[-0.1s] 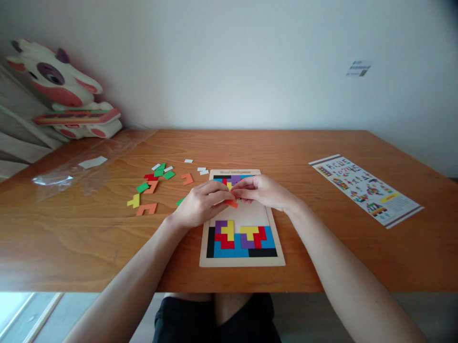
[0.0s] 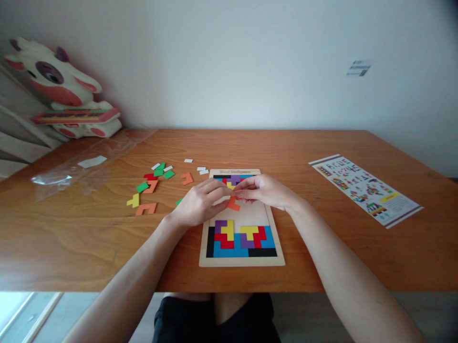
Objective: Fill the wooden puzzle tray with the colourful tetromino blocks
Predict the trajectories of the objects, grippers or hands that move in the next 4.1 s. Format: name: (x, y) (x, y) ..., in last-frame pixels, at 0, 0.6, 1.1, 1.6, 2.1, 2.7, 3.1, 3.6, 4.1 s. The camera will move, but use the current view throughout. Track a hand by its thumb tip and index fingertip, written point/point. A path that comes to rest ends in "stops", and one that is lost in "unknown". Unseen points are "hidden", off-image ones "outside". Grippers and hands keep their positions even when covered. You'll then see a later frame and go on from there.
orange U-shaped block: (233, 203) (235, 218) (241, 220) (242, 220) (242, 218) (236, 194) (250, 162) (248, 163) (234, 179)
left hand: (229, 200)/(232, 196) (230, 210)/(230, 207) (233, 210)/(230, 211) (232, 212)/(231, 213) (231, 213)/(230, 214) (227, 195)/(235, 189) (214, 183)/(218, 177) (218, 186)/(221, 181) (228, 191)/(222, 167)
right hand: (233, 196)/(232, 194) (235, 216)/(232, 209) (241, 219)/(241, 210) (242, 219)/(244, 213) (242, 214)/(241, 209) (237, 194)/(236, 188) (255, 162)/(256, 160) (251, 169)/(250, 162) (232, 183)/(231, 178)

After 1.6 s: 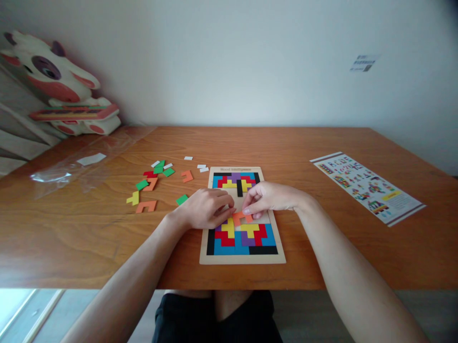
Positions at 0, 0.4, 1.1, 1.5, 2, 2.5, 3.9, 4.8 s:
orange U-shaped block: (242, 218) (243, 216) (236, 191) (250, 159) (248, 160) (234, 177) (176, 180) (176, 180)
left hand: (233, 210)/(231, 211) (231, 211)/(231, 211) (227, 192)/(235, 187) (215, 181)/(218, 175) (218, 184)/(221, 178) (228, 189)/(223, 165) (166, 170)/(157, 168) (161, 174)/(156, 170)
right hand: (242, 217)/(244, 211) (242, 211)/(242, 207) (238, 191)/(237, 186) (256, 159)/(256, 157) (252, 166)/(251, 159) (233, 180)/(231, 175) (246, 166)/(245, 163) (252, 163)/(252, 161)

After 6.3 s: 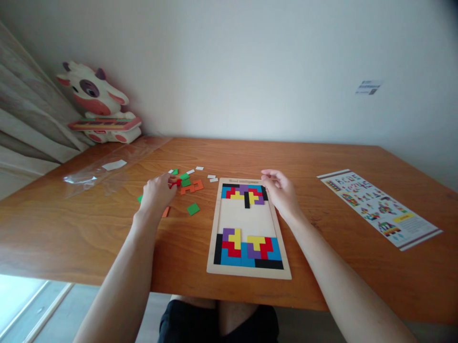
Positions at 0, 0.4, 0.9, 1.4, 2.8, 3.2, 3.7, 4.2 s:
left hand: (174, 185)/(176, 178) (177, 187)/(178, 179) (185, 179)/(186, 177) (213, 190)/(219, 188) (215, 191)/(218, 192) (219, 191)/(220, 187) (217, 188)/(220, 186) (216, 188)/(216, 189)

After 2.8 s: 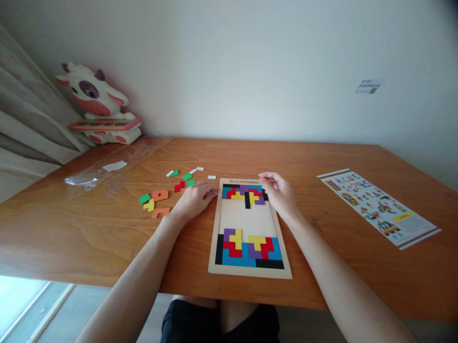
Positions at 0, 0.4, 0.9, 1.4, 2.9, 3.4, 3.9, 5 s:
left hand: (216, 192)/(219, 192) (219, 191)/(220, 187) (218, 189)/(220, 187) (217, 188)/(217, 190) (193, 183)/(193, 177) (192, 185)/(193, 178) (166, 181)/(171, 176) (180, 184)/(182, 179)

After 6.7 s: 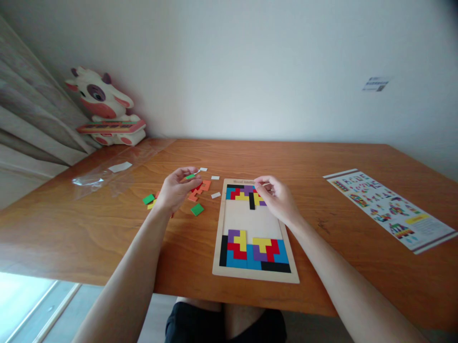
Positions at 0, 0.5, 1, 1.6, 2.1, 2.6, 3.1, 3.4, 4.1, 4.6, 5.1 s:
red Z-shaped block: hidden (230, 198) (240, 193) (247, 204) (246, 203) stops
left hand: (202, 180)/(196, 172) (233, 195)/(227, 185) (239, 197)/(236, 188) (239, 210)/(246, 211) (241, 206)/(243, 206) (240, 206)/(241, 207) (213, 190)/(210, 183) (215, 189)/(214, 184) (211, 190)/(211, 184) (215, 193)/(214, 187) (214, 193)/(216, 188)
right hand: (255, 184)/(254, 184) (236, 200)/(232, 196) (246, 195)/(244, 190) (256, 181)/(255, 184) (256, 185)/(254, 185) (250, 207)/(250, 195) (254, 191)/(253, 188) (257, 189)/(255, 186) stops

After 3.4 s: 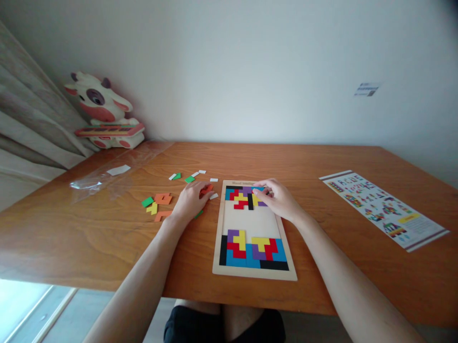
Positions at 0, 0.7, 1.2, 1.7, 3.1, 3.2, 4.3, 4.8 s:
orange U-shaped block: (206, 189) (207, 190) (209, 192) (210, 192) (251, 213) (253, 212) (249, 210) (249, 211)
left hand: (214, 191)/(213, 186) (210, 192)/(210, 187) (214, 194)/(213, 189) (213, 195)/(215, 190) (246, 218)/(251, 215) (247, 219)/(250, 214) (243, 215)/(252, 204) (242, 216)/(254, 205)
right hand: (255, 191)/(254, 188) (255, 191)/(253, 188) (256, 189)/(254, 187) (256, 188)/(255, 186) (252, 213)/(256, 207) (253, 219)/(257, 209) (253, 211)/(257, 211) (253, 213)/(256, 211)

